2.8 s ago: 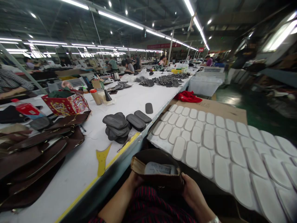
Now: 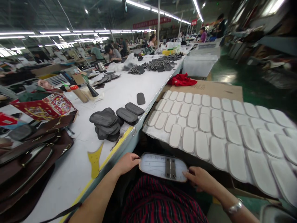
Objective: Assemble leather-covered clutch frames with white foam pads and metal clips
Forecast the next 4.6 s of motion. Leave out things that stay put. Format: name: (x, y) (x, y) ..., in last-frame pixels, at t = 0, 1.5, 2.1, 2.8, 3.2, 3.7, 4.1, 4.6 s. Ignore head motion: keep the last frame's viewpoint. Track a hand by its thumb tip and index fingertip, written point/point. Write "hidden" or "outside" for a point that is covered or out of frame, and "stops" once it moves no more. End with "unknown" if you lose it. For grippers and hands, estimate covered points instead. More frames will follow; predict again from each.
left hand: (141, 160)/(141, 162) (170, 183)/(174, 166) (187, 199)/(189, 178) (187, 206)/(186, 178) (141, 163)/(138, 164) (143, 164)/(140, 169) (142, 160)/(137, 167) (145, 157)/(145, 150)
right hand: (183, 170)/(185, 174) (189, 171)/(194, 182) (192, 166)/(193, 183) (185, 172)/(189, 183) (185, 173)/(189, 183) (187, 173)/(190, 182) (185, 171)/(191, 180) (184, 166)/(187, 170)

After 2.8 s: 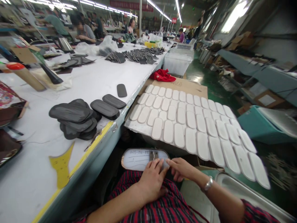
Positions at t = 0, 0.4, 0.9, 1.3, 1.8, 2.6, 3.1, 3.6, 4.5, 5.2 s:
left hand: (170, 192)/(169, 167) (125, 160)/(121, 161) (127, 161)/(124, 167) (126, 156)/(121, 164) (129, 153)/(129, 146) (165, 179)/(168, 164) (142, 161)/(141, 161) (122, 159)/(119, 167) (124, 156)/(123, 166) (128, 155)/(124, 161)
right hand: (168, 161)/(171, 171) (168, 162)/(171, 171) (169, 162)/(172, 170) (168, 161)/(173, 168) (167, 157)/(170, 159) (167, 156)/(173, 159) (169, 165)/(174, 167) (174, 164)/(172, 168) (172, 164)/(173, 169) (168, 157)/(172, 160)

